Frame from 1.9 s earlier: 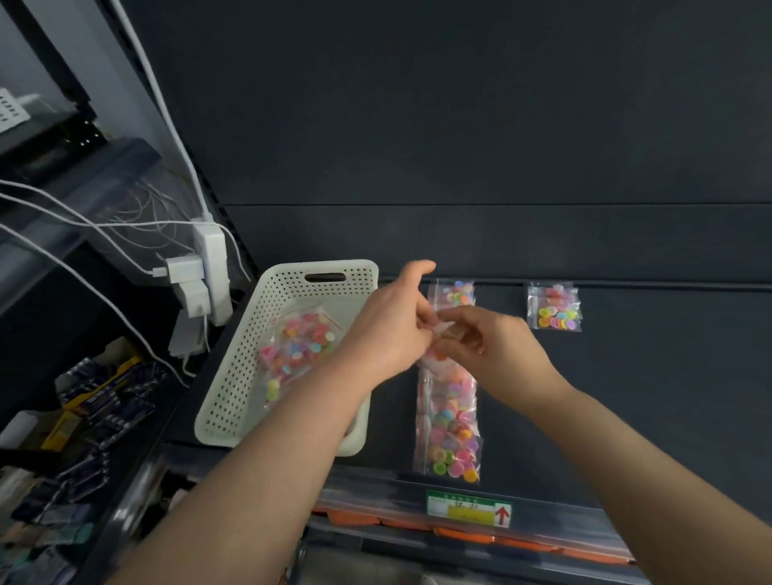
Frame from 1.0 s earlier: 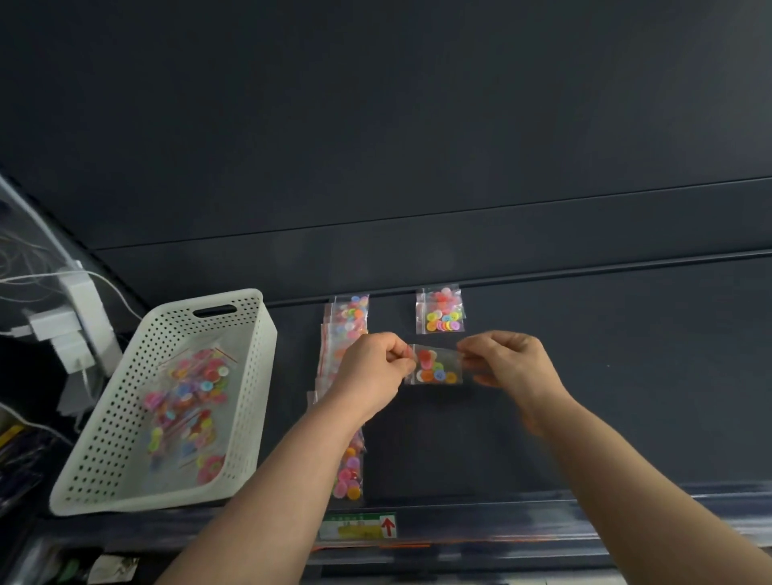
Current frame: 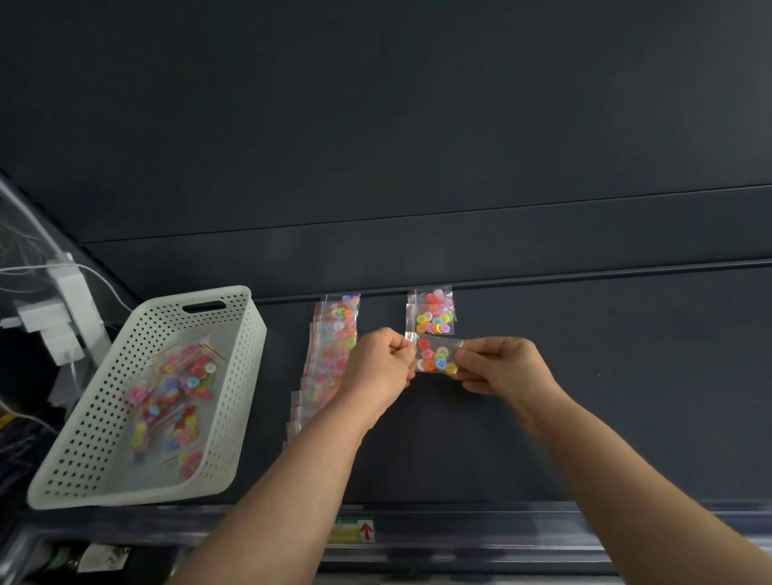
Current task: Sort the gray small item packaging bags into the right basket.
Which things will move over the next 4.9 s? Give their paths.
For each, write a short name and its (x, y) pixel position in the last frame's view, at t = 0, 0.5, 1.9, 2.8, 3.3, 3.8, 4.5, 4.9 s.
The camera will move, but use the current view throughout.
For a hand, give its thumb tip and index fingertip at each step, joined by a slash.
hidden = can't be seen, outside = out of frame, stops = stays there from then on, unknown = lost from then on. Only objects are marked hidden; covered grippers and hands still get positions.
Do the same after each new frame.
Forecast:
small clear bag of colorful buttons: (437, 357) (433, 330) stops
small clear bag of pink buttons: (189, 463) (189, 463) (190, 468) (330, 358) (435, 358) (435, 344) stops
left hand: (405, 346)/(413, 350) (412, 324)/(392, 315) (212, 468)/(213, 436) (317, 350)/(319, 353) (410, 353)/(416, 356) (414, 343)/(404, 343) (162, 371)/(174, 375) (188, 372)/(188, 354)
right hand: (455, 353)/(455, 353) (449, 324)/(463, 309) (217, 374)/(221, 375) (342, 347)/(335, 350) (448, 354)/(453, 342) (447, 337)/(463, 312) (249, 357)/(243, 354) (203, 385)/(211, 374)

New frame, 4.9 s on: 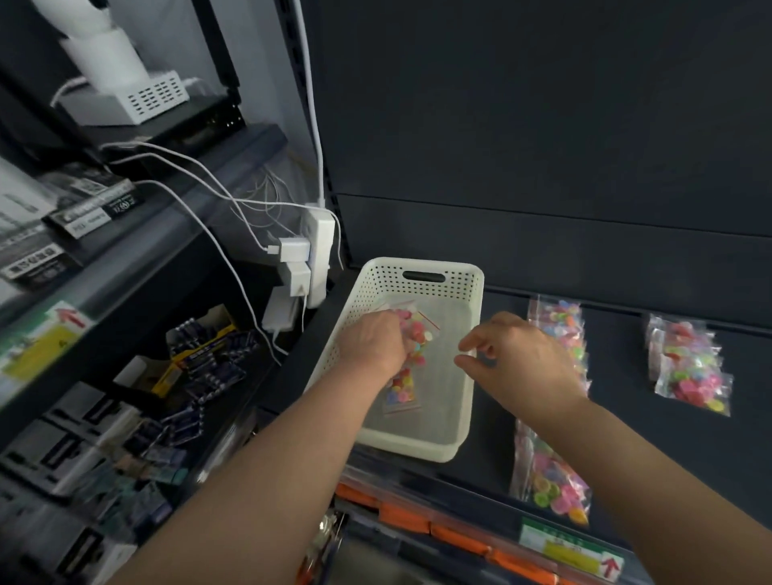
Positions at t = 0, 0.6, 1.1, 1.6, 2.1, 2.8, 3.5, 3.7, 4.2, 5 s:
small clear bag of colorful buttons: (417, 334) (434, 334) (517, 313) (657, 396) (704, 405) (703, 406) (702, 408) (702, 408) (702, 408) hidden
small clear bag of colorful buttons: hidden hidden hidden (391, 348) (391, 348) (391, 348) (389, 350) (388, 350) (497, 338) (705, 416)
left hand: (414, 335)/(411, 318) (428, 341)/(435, 318) (523, 315)/(507, 309) (624, 373)/(620, 378) (671, 379)/(661, 371) (586, 315)/(587, 320) (409, 383)/(400, 348) (387, 350)/(390, 352) (479, 307)/(497, 303) (686, 401)/(664, 385)
right hand: (456, 354)/(458, 345) (464, 363)/(470, 351) (511, 336)/(508, 328) (684, 390)/(672, 388) (741, 414)/(748, 388) (665, 351)/(640, 336) (457, 348)/(459, 344) (462, 345)/(459, 343) (513, 332)/(504, 341) (722, 418)/(736, 406)

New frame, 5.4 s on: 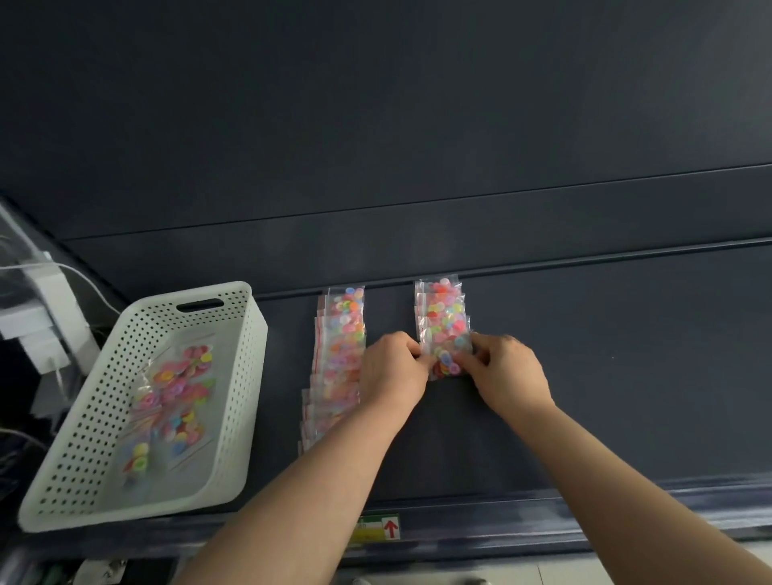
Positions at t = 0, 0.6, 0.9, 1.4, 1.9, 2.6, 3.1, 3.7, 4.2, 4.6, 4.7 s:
small clear bag of colorful buttons: (170, 374) (177, 375) (180, 375) (185, 376) (218, 346) (424, 348) (453, 381) (467, 382) stops
left hand: (434, 350)/(423, 355) (189, 357)/(191, 365) (176, 440)/(170, 429) (166, 371)/(171, 372) (198, 334)/(220, 329) (394, 336)/(398, 352) (432, 368)/(428, 378) (265, 329)/(266, 330) (181, 362)/(183, 362) (206, 355)/(201, 367) (196, 349)/(192, 357)
right hand: (456, 349)/(473, 369) (289, 350)/(278, 351) (210, 377)/(218, 363) (208, 378)/(220, 364) (209, 339)/(200, 350) (435, 342)/(424, 349) (463, 371)/(481, 349) (332, 354)/(321, 345) (229, 366)/(223, 364) (233, 366)/(226, 368) (236, 368)/(227, 370)

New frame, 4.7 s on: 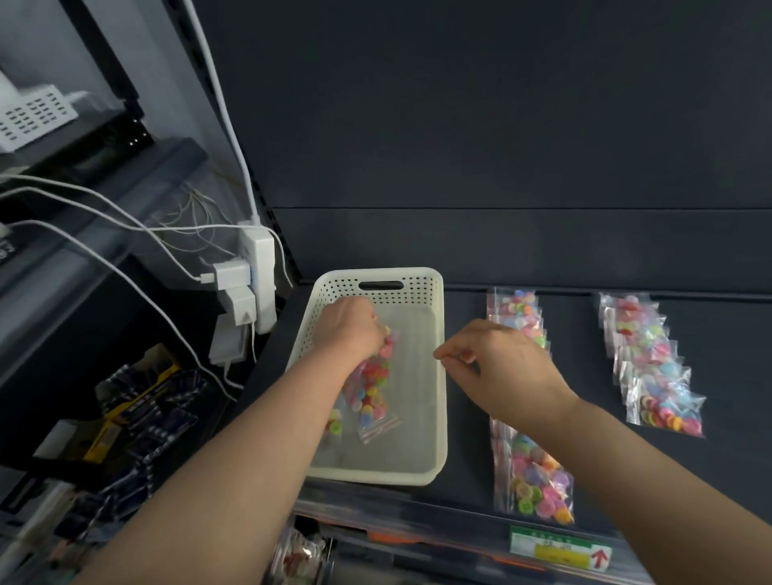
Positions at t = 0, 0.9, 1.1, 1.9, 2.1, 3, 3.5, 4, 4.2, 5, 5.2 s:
small clear bag of pink and yellow buttons: (384, 334) (669, 424) (669, 423) (676, 422) (676, 422) (676, 422) (676, 422) hidden hidden hidden hidden
small clear bag of colorful buttons: (374, 372) (374, 372) (374, 372) (374, 372) (374, 372) (371, 350) (493, 368) (682, 457) (690, 451) stops
left hand: (377, 327)/(374, 333) (649, 412)/(641, 406) (649, 410)/(629, 399) (383, 354)/(391, 355) (346, 384)/(352, 377) (364, 337)/(366, 345) (486, 348)/(485, 334) (650, 438)/(645, 430) (658, 431)/(642, 425) (387, 360)/(391, 363) (342, 398)/(358, 380)
right hand: (447, 353)/(432, 353) (696, 432)/(711, 428) (696, 425)/(717, 411) (495, 370)/(477, 362) (444, 378)/(434, 373) (447, 380)/(438, 378) (517, 359)/(513, 377) (697, 453)/(708, 449) (711, 445)/(722, 426) (477, 391)/(461, 379) (437, 393)/(430, 383)

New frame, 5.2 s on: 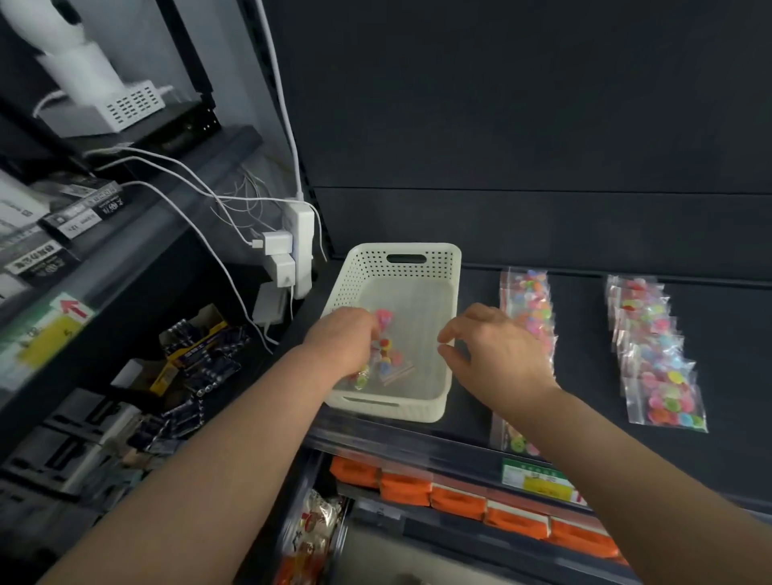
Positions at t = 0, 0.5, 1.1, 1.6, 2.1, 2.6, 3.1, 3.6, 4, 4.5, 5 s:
small clear bag of colorful buttons: (361, 378) (361, 352) (541, 340) (667, 396) (679, 427) (674, 426) (669, 424) (669, 424) hidden hidden hidden
small clear bag of colorful buttons: (390, 362) (390, 362) (390, 362) (390, 362) (390, 362) (390, 362) (405, 376) (428, 309) (543, 322) (671, 417) (679, 430)
left hand: (364, 345)/(378, 333) (355, 328)/(362, 329) (509, 308)/(515, 320) (622, 354)/(627, 368) (635, 394)/(623, 403) (540, 304)/(537, 306) (417, 380)/(402, 368) (420, 294)/(419, 301) (539, 305)/(537, 318) (656, 409)/(646, 408) (657, 419)/(632, 401)
right hand: (444, 339)/(439, 332) (445, 341)/(439, 344) (565, 335)/(559, 341) (674, 398)/(676, 372) (684, 415)/(718, 385) (609, 360)/(596, 355) (441, 354)/(443, 345) (451, 335)/(455, 319) (557, 321)/(552, 324) (688, 413)/(693, 398) (698, 426)/(723, 400)

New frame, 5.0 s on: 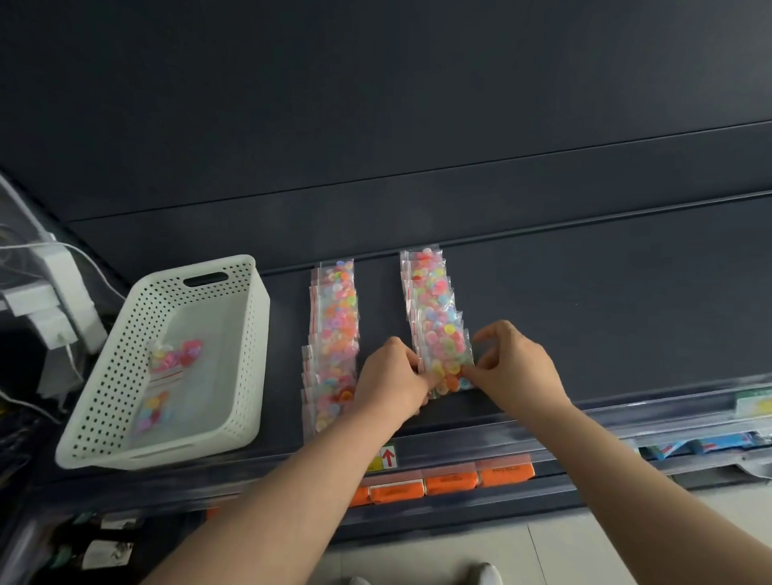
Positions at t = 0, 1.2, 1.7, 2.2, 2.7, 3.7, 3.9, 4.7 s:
small clear bag of colorful buttons: (449, 375) (432, 385) (432, 385) (432, 385) (432, 385) hidden hidden hidden
small clear bag of colorful buttons: (152, 411) hidden (166, 415) (188, 336) (380, 357) (453, 387) (441, 395) (441, 395)
left hand: (437, 370)/(417, 361) (173, 377)/(192, 359) (169, 386)/(183, 371) (174, 314)/(172, 319) (363, 347)/(364, 345) (438, 379)/(411, 366) (406, 351)/(395, 348) (186, 351)/(196, 353)
right hand: (462, 366)/(476, 339) (223, 365)/(232, 352) (227, 363)/(234, 355) (207, 359)/(233, 329) (405, 337)/(397, 350) (460, 375)/(479, 349) (429, 360)/(432, 342) (224, 359)/(236, 341)

